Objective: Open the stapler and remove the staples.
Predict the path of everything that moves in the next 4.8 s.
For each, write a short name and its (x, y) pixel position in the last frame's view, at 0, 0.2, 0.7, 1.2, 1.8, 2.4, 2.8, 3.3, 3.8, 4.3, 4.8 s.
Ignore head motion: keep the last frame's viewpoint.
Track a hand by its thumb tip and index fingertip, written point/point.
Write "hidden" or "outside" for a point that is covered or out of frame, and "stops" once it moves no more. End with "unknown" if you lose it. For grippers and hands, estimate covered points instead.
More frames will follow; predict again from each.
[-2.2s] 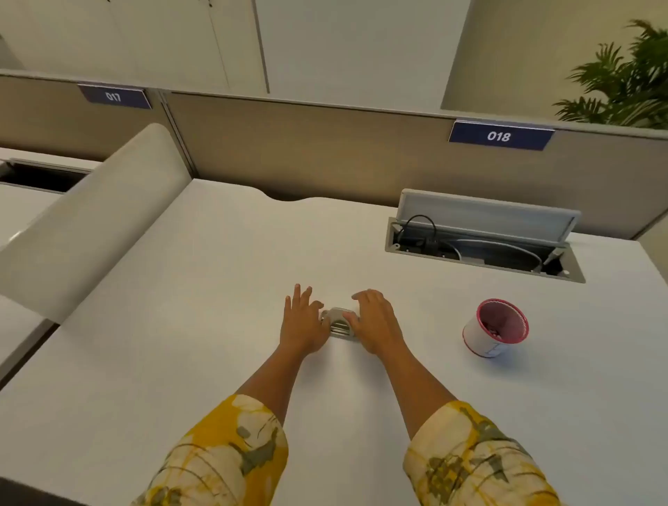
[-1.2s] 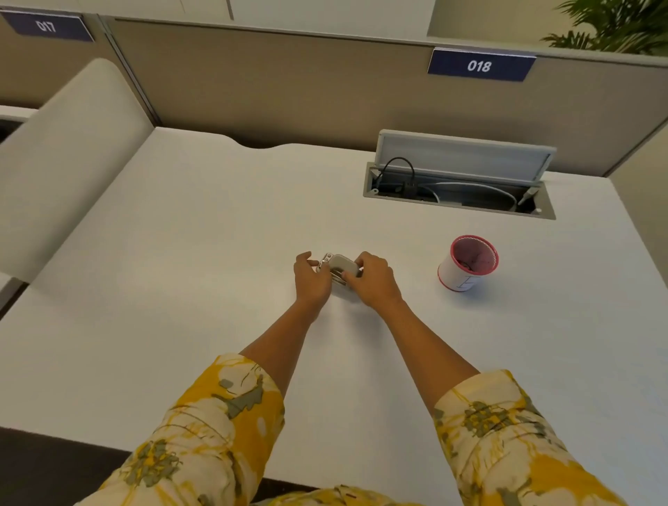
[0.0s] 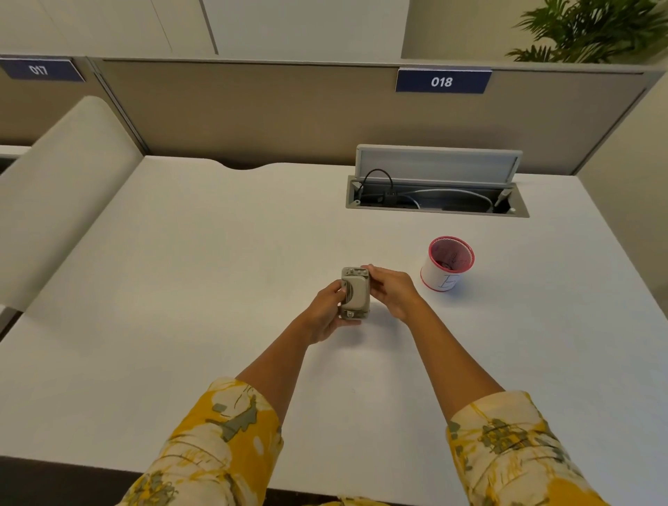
grey stapler-like hole punch: (355, 293) (355, 294) (351, 289) (345, 294) (343, 291) (348, 275) (348, 269) (350, 265) (350, 262) (354, 261) (387, 295)
left hand: (347, 290)/(361, 285) (347, 291)/(361, 285) (344, 287)/(357, 283) (327, 273)/(346, 281) (325, 271)/(344, 278) (339, 277)/(353, 276) (340, 273)/(353, 271) (337, 265)/(352, 263) (340, 270)/(353, 264) (334, 276)/(347, 277) (325, 280)/(338, 279)
right hand: (368, 269)/(361, 270) (369, 270)/(362, 272) (354, 261)/(360, 271) (341, 271)/(347, 281) (340, 269)/(345, 276) (354, 251)/(356, 265) (353, 243)/(355, 256) (355, 238)/(358, 252) (354, 235)/(358, 249) (368, 244)/(366, 253) (391, 270)/(371, 287)

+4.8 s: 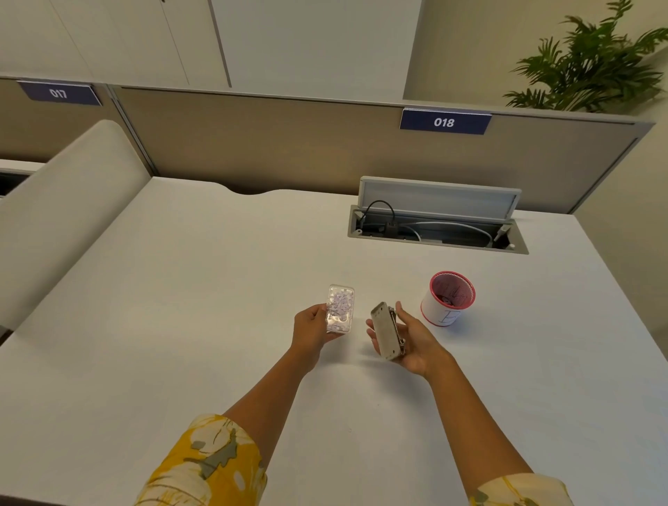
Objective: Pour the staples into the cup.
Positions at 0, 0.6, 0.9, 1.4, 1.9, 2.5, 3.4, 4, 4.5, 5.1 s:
grey stapler-like hole punch: (388, 331) (388, 337) (384, 342) (396, 350) stops
clear plastic tray: (339, 309) (341, 310) (347, 308) (366, 303) (397, 319) (443, 295) (454, 289) (450, 290) (455, 291) (456, 287)
small white paper bits: (339, 309) (341, 310) (347, 308) (366, 304) (397, 319) (446, 296) hidden hidden hidden hidden
left hand: (326, 310)/(339, 310) (326, 312)/(339, 312) (333, 308)/(345, 307) (351, 302)/(364, 303) (385, 305)/(393, 317) (406, 283)/(413, 281) (432, 316)/(439, 285) (434, 318)/(438, 285) stops
right hand: (392, 304)/(372, 320) (389, 326)/(388, 334) (386, 330)/(390, 333) (398, 308)/(396, 315) (417, 299)/(412, 301) (469, 283)/(469, 287) (456, 278)/(461, 268) (454, 300)/(460, 276) (462, 305)/(474, 283) (477, 287)/(488, 273)

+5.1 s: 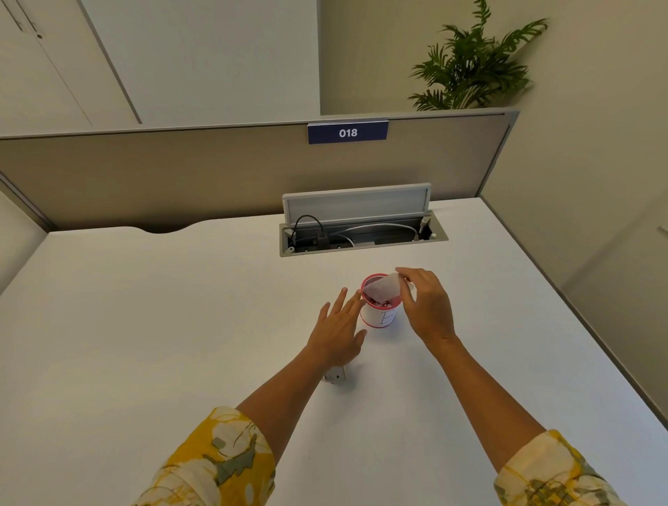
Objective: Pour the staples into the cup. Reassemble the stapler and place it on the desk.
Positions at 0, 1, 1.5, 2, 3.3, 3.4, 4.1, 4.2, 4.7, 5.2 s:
grey stapler-like hole punch: (335, 373) (321, 357) (320, 356) (283, 342) (281, 360) (285, 360) (293, 358) (294, 358) (285, 350) (282, 348)
clear plastic tray: (383, 288) (272, 319) (266, 347) (278, 362) hidden hidden hidden hidden hidden hidden
left hand: (371, 327)/(364, 292) (274, 317)/(274, 315) (272, 346)/(272, 340) (254, 338)/(285, 337) (271, 333)/(302, 337) (274, 335)/(301, 336) (285, 335)/(300, 336) (285, 335)/(300, 336) (275, 333)/(289, 331) (271, 330)/(284, 327)
right hand: (400, 284)/(407, 269) (309, 352)/(323, 335) (335, 341)/(331, 337) (297, 330)/(290, 313) (297, 345)/(293, 321) (299, 340)/(297, 318) (305, 337)/(297, 325) (305, 336)/(298, 325) (304, 349)/(302, 333) (302, 345)/(300, 337)

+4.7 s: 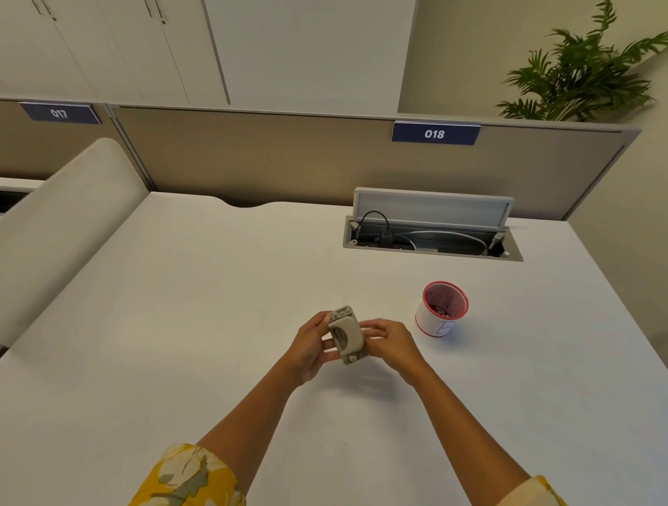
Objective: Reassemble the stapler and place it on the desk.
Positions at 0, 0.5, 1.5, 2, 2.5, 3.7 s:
grey stapler-like hole punch: (347, 335) (345, 332) (345, 318) (334, 327) (312, 305) (294, 251)
left hand: (334, 317)/(347, 319) (330, 314)/(343, 314) (332, 323)/(332, 314) (325, 323)/(334, 324) (305, 306)/(307, 302) (290, 269)/(283, 250)
right hand: (359, 339)/(359, 324) (358, 335)/(357, 327) (359, 334)/(364, 320) (350, 315)/(344, 306) (324, 300)/(320, 295) (309, 254)/(303, 248)

